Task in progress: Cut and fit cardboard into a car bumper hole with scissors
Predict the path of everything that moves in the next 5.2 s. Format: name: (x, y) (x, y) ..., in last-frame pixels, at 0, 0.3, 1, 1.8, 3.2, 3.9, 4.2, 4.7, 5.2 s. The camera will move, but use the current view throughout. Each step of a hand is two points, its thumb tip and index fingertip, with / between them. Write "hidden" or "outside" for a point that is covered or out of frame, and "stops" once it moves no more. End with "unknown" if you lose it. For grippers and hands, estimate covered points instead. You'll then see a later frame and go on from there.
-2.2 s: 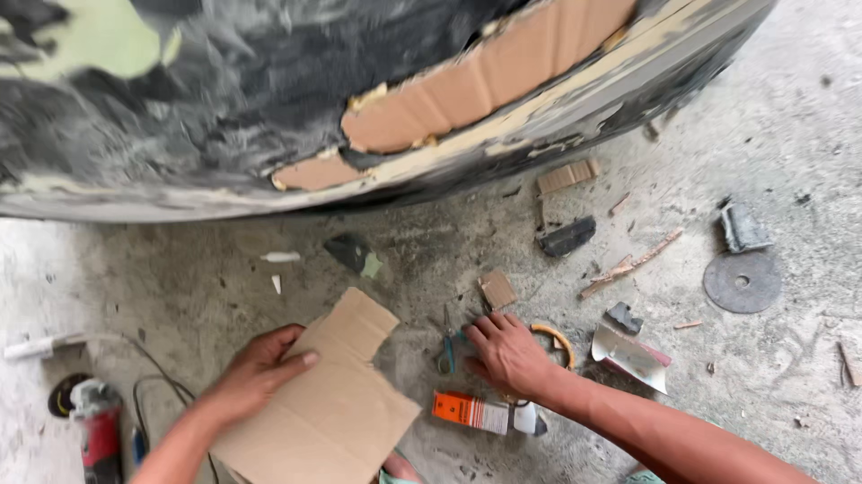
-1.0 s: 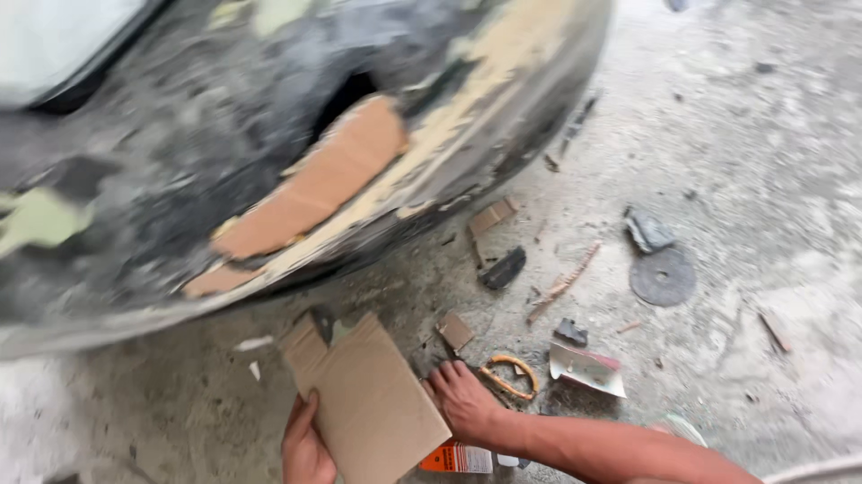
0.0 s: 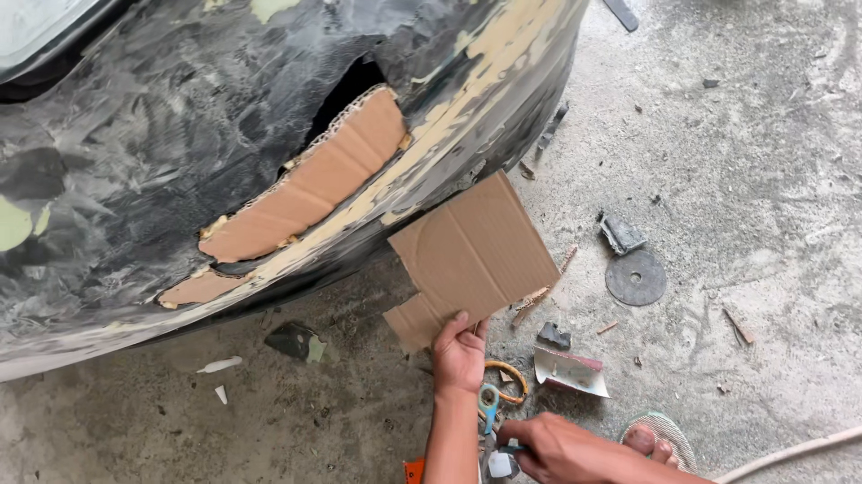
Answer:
notched brown cardboard sheet: (471, 258) (475, 246) (502, 266) (491, 299) (493, 310) (489, 312) (490, 309) (494, 304) (492, 301)
blue-handled scissors: (489, 419) (526, 391) (567, 300) stops
left hand: (466, 316)/(460, 317) (470, 297)/(465, 296) (492, 326)/(485, 322) (445, 351)/(413, 350) (439, 353)/(413, 351) (438, 356)/(413, 353) stops
right hand: (525, 453)/(501, 450) (554, 417)/(530, 406) (573, 263)/(586, 226) (518, 149)/(500, 142) (412, 242)/(396, 232) (379, 267)/(347, 246) (400, 256)/(370, 239) (435, 234)/(408, 219) (480, 195)/(455, 184)

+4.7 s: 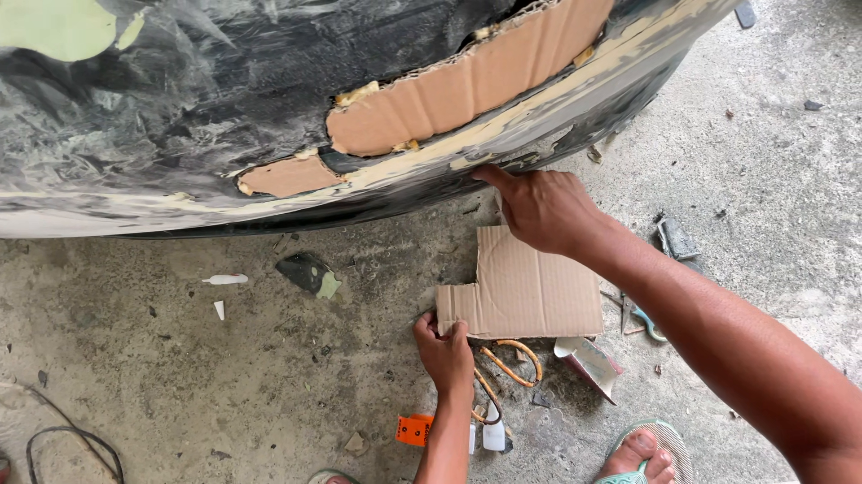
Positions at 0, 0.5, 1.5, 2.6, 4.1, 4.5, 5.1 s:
right hand: (508, 196)/(480, 173) (569, 165)/(541, 146) (626, 126)/(603, 114) (591, 138)/(638, 89) (473, 226)/(499, 158) (418, 242)/(443, 178) (463, 230)/(432, 183)

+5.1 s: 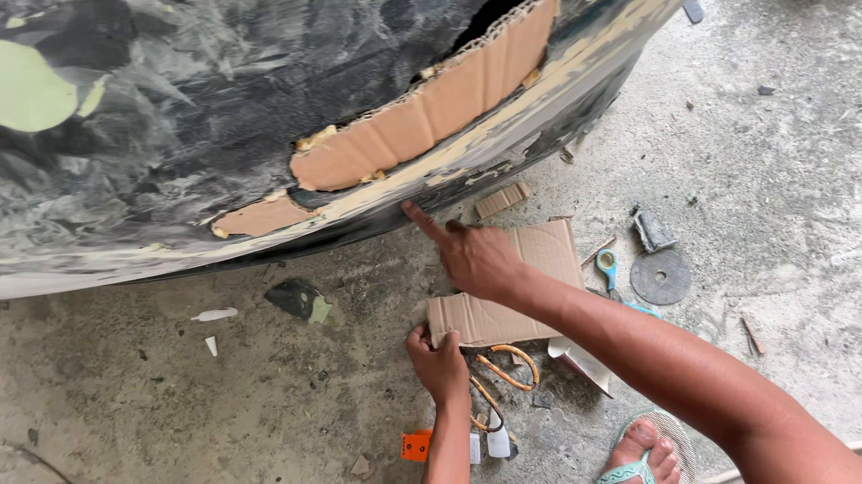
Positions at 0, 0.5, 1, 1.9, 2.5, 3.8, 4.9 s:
notched brown cardboard sheet: (519, 289) (519, 289) (525, 254) (499, 208) (498, 210) (502, 232) (490, 204)
left hand: (449, 337)/(428, 326) (456, 327)/(447, 312) (459, 306)/(446, 300) (463, 223)/(456, 244) (461, 226)/(456, 253) (400, 236)/(425, 228) (411, 226)/(382, 231)
right hand: (447, 244)/(411, 201) (535, 215)/(537, 168) (576, 215)/(569, 202) (540, 161)/(563, 145) (538, 164)/(558, 150) (569, 218)/(556, 208) (535, 168)/(567, 158)

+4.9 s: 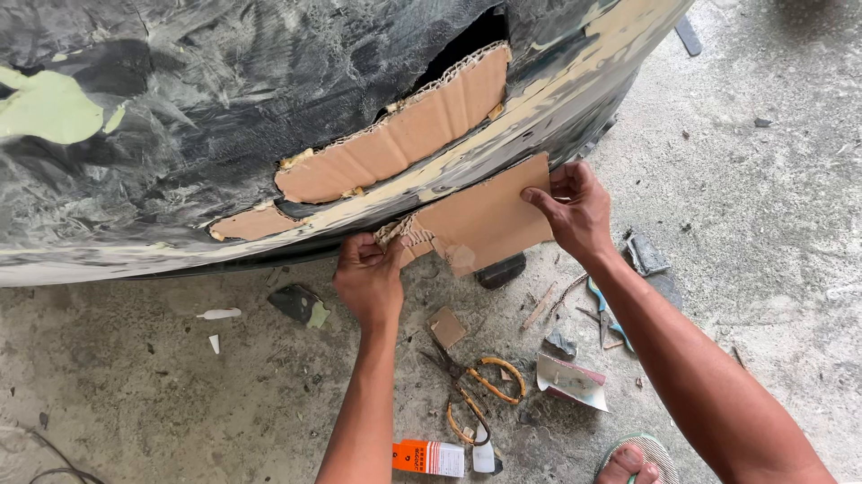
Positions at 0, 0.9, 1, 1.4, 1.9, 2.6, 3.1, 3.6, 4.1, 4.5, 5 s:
notched brown cardboard sheet: (481, 221) (480, 219) (481, 219) (480, 220) (457, 269) (414, 408) (456, 360) (476, 182) (483, 176) (492, 226) (493, 243)
left hand: (405, 238)/(378, 242) (405, 239)/(377, 241) (404, 238)/(377, 242) (403, 240)/(375, 243) (362, 273)/(361, 267) (339, 362)/(340, 356) (369, 350)/(371, 333) (388, 238)/(379, 223) (384, 222)/(372, 222) (380, 239)/(381, 246) (383, 250)/(381, 257)
right hand: (526, 188)/(557, 180) (524, 190)/(555, 180) (524, 190)/(555, 180) (521, 189)/(551, 182) (512, 234)/(526, 223) (493, 348)/(487, 346) (509, 352)/(502, 316) (538, 162)/(540, 167) (538, 159)/(536, 153) (533, 180)/(533, 171) (522, 191)/(530, 179)

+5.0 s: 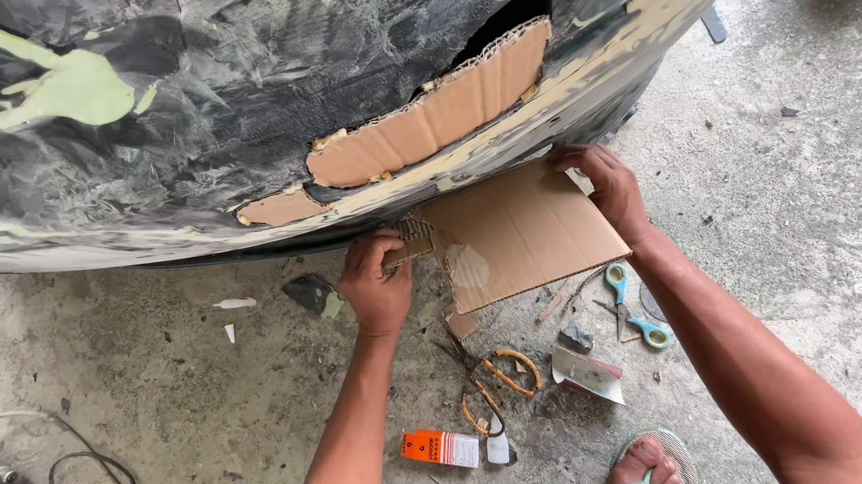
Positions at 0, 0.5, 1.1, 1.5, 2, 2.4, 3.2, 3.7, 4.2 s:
notched brown cardboard sheet: (515, 233) (515, 260) (494, 221) (488, 213) (486, 227) (496, 276) (319, 434) (331, 421) (331, 421)
left hand: (403, 239)/(401, 246) (397, 279)/(410, 261) (407, 243)/(398, 230) (406, 227)/(398, 214) (404, 234)/(398, 223) (407, 261)/(410, 247) (267, 400)/(278, 392) (307, 384)/(304, 340) (313, 392)/(311, 347)
right hand: (544, 180)/(553, 167) (571, 214)/(561, 209) (551, 189)/(559, 176) (548, 180)/(561, 164) (543, 199)/(560, 180) (580, 178)/(596, 144) (553, 156)/(600, 114) (503, 173)/(553, 142) (433, 198)/(480, 172)

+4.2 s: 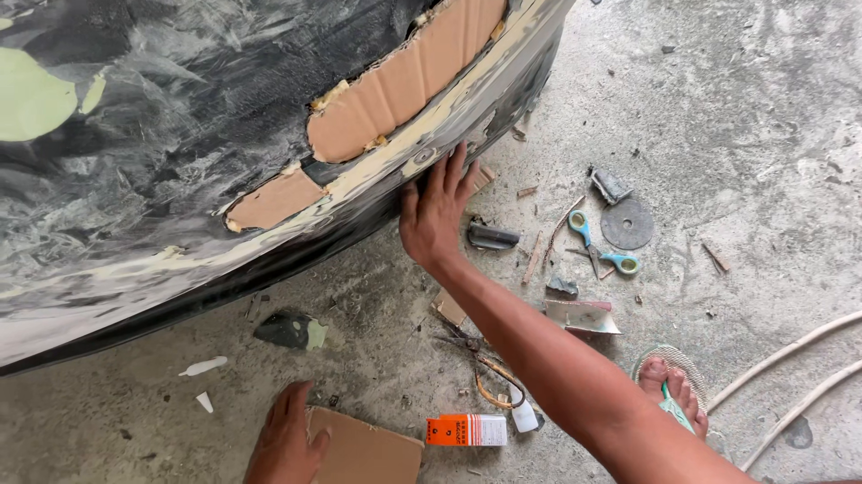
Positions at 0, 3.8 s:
right hand: (409, 182)/(446, 147) outside/(582, 4)

